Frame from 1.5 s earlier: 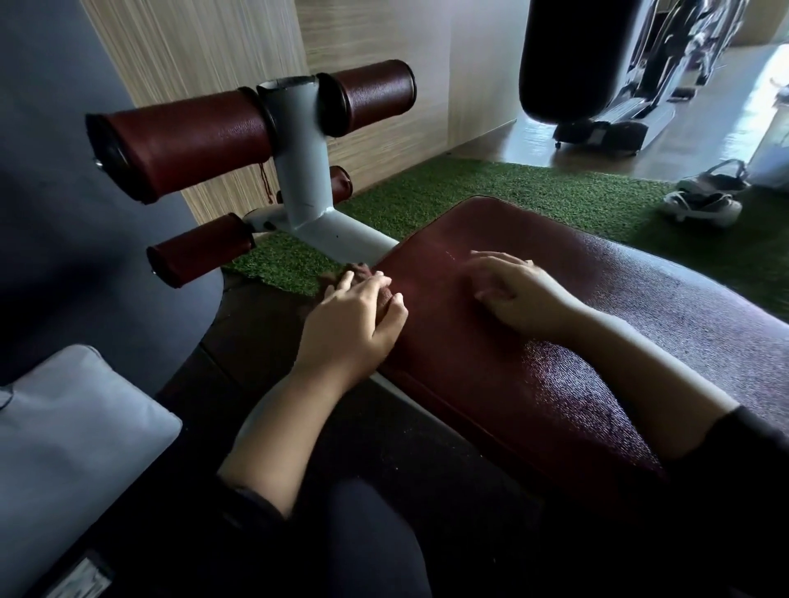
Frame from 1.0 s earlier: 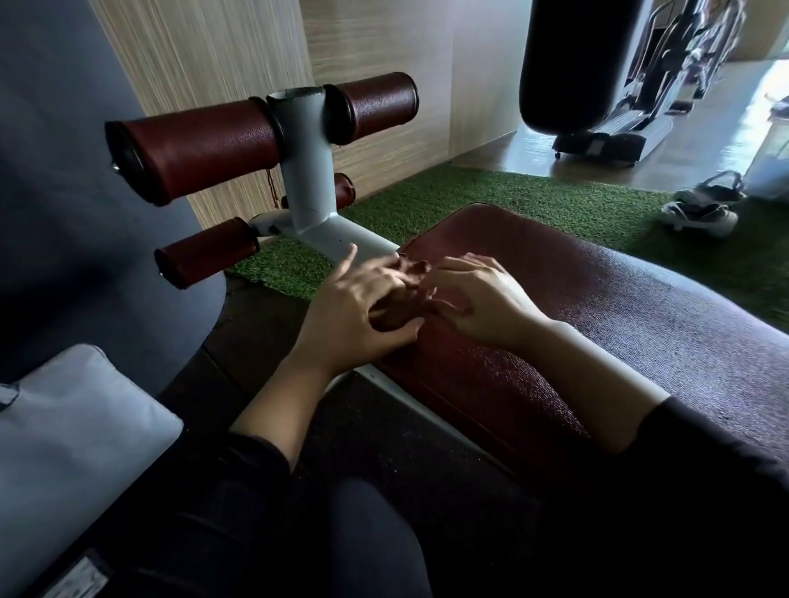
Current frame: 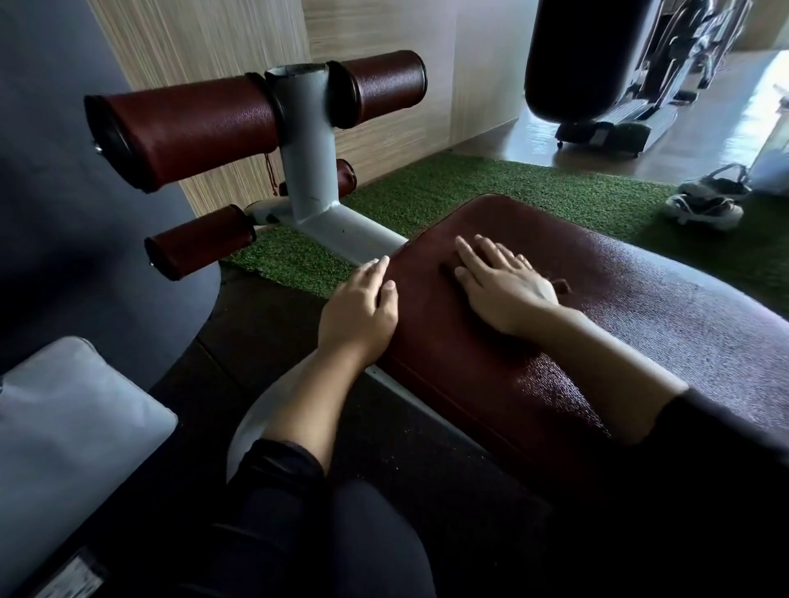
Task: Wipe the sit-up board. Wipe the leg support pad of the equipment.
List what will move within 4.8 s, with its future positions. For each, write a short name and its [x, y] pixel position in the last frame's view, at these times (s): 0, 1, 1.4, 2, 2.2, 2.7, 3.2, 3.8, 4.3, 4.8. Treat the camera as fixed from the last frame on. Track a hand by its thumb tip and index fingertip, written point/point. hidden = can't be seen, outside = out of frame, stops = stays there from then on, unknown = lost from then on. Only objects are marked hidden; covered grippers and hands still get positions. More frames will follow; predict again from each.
reddish-brown cloth: [555, 287] [449, 289] [454, 278] outside hidden hidden hidden hidden hidden hidden
left hand: [388, 279]/[383, 251] [412, 286]/[404, 252] [414, 303]/[402, 294] outside/[588, 30] unknown
right hand: [458, 270]/[458, 237] [442, 298]/[444, 247] [458, 307]/[463, 262] outside unknown

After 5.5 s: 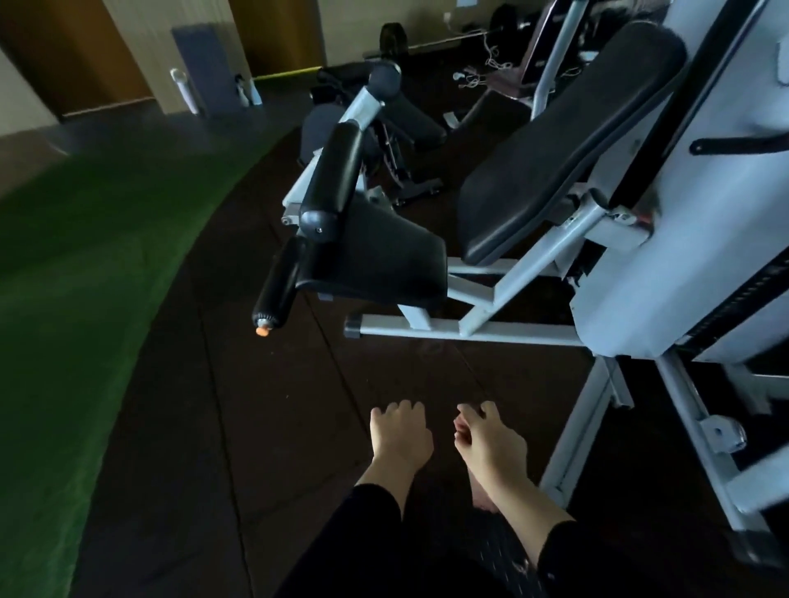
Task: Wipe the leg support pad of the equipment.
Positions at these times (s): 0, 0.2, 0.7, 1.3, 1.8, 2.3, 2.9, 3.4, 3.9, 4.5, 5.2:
reddish-brown cloth: [478, 486] [463, 419] [458, 292] [421, 285] [421, 288] [428, 282] [430, 280] [432, 283] [430, 283] [429, 241] [434, 250]
left hand: [423, 423]/[417, 410] [419, 367]/[414, 359] [426, 269]/[421, 266] [402, 268]/[400, 256] [403, 265]/[402, 252] [404, 265]/[403, 253] [400, 264]/[397, 252] [400, 264]/[397, 252] [408, 258]/[405, 245] stops
right hand: [459, 434]/[461, 412] [447, 376]/[453, 357] [441, 264]/[447, 254] [413, 264]/[418, 255] [412, 273]/[408, 259] [424, 267]/[426, 256] [426, 267]/[425, 254] [428, 269]/[425, 256] [422, 269]/[417, 256] [428, 235]/[427, 227] [433, 242]/[433, 233]

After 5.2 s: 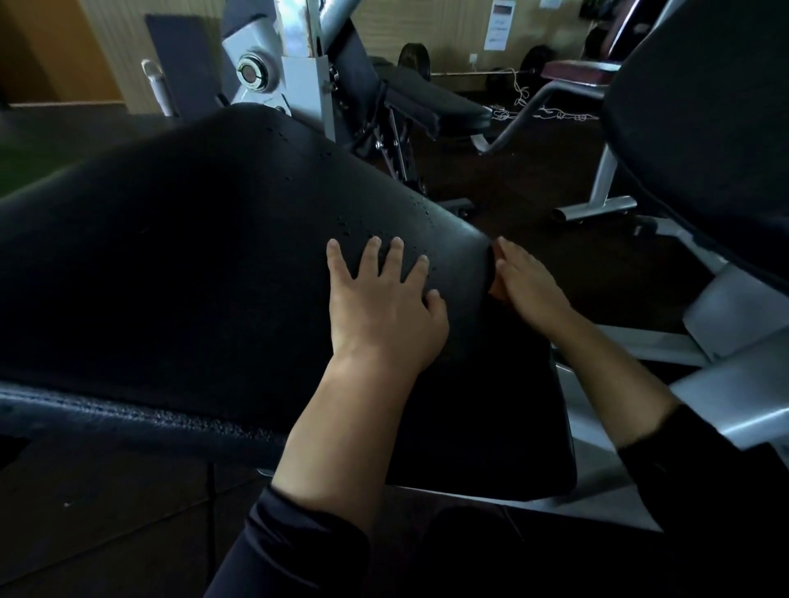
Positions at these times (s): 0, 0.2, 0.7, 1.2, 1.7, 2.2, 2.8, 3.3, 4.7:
reddish-brown cloth: [498, 281] [457, 296] [469, 281] [421, 277] [417, 214] [380, 203] [382, 198] [376, 303] [280, 330]
left hand: [436, 281]/[425, 241] [436, 281]/[425, 241] [437, 274]/[423, 245] [359, 252]/[345, 209] [355, 246]/[343, 202] [353, 243]/[342, 200] [352, 245]/[341, 202] [350, 242]/[340, 207] [194, 254]/[204, 207]
right hand: [500, 257]/[497, 237] [454, 254]/[451, 227] [466, 253]/[463, 230] [410, 251]/[413, 204] [411, 191]/[402, 174] [377, 178]/[372, 160] [376, 173]/[365, 162] [366, 250]/[357, 213] [252, 271]/[262, 220]

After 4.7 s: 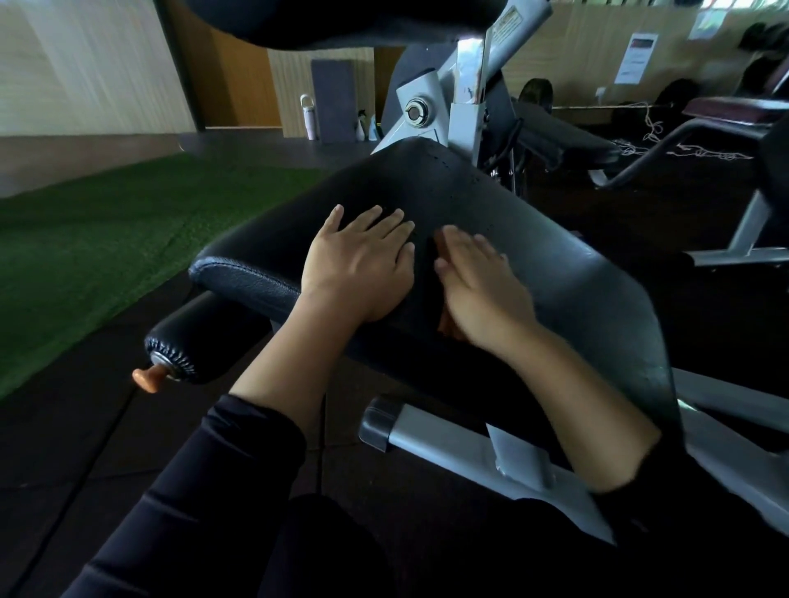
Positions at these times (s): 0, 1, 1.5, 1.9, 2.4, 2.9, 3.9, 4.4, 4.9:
reddish-brown cloth: [445, 302] [465, 322] [387, 264] [411, 312] [371, 329] [357, 296] [486, 228] [454, 224] [441, 241]
left hand: [407, 238]/[409, 209] [303, 215]/[303, 200] [271, 221]/[277, 204] [262, 223]/[264, 207] [257, 220]/[263, 207] [275, 210]/[273, 202] [400, 193]/[390, 164] stops
right hand: [439, 255]/[445, 222] [437, 279]/[416, 236] [362, 207]/[349, 176] [382, 263]/[365, 220] [345, 289]/[318, 240] [321, 244]/[300, 199] [477, 201]/[468, 178] [444, 193]/[433, 168] [419, 205]/[409, 173]

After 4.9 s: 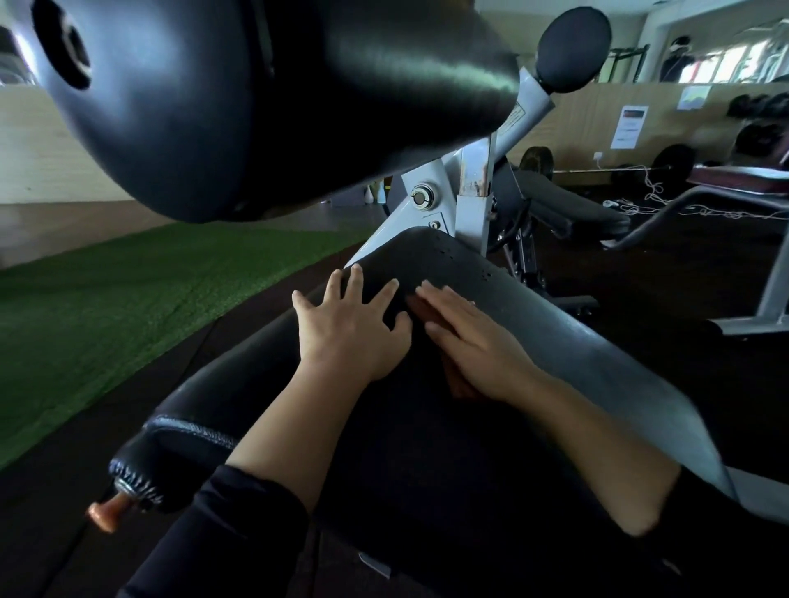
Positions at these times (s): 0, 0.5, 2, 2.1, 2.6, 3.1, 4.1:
reddish-brown cloth: [450, 364] [432, 319] [416, 280] [422, 265] [401, 259] [366, 252] [383, 336]
left hand: [406, 309]/[394, 272] [400, 282]/[389, 252] [397, 278]/[372, 246] [399, 278]/[374, 247] [399, 278]/[373, 250] [399, 281]/[374, 256] [294, 324]/[278, 301]
right hand: [425, 323]/[413, 284] [419, 290]/[403, 259] [381, 255]/[361, 248] [396, 244]/[376, 241] [383, 233]/[366, 237] [369, 246]/[357, 241] [357, 304]/[326, 279]

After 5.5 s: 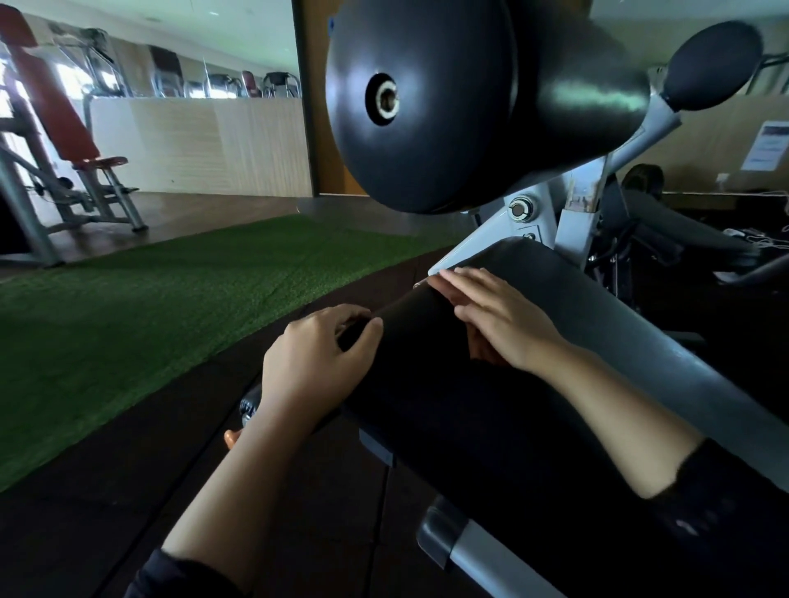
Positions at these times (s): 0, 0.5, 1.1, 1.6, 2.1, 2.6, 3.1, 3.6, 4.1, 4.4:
reddish-brown cloth: [476, 335] [360, 366] [342, 391] [359, 393] [394, 405] [544, 502] outside outside outside outside
left hand: [377, 314]/[373, 307] [324, 334]/[338, 334] [299, 341]/[337, 352] [289, 338]/[340, 348] [323, 338]/[343, 322] [487, 405]/[475, 365] [784, 554]/[759, 492] [779, 561]/[756, 495] [781, 561]/[755, 493] [785, 535]/[763, 471]
right hand: [456, 305]/[437, 266] [347, 310]/[337, 314] [325, 333]/[314, 330] [333, 334]/[330, 309] [399, 412]/[374, 361] [550, 466]/[524, 409] outside outside outside outside

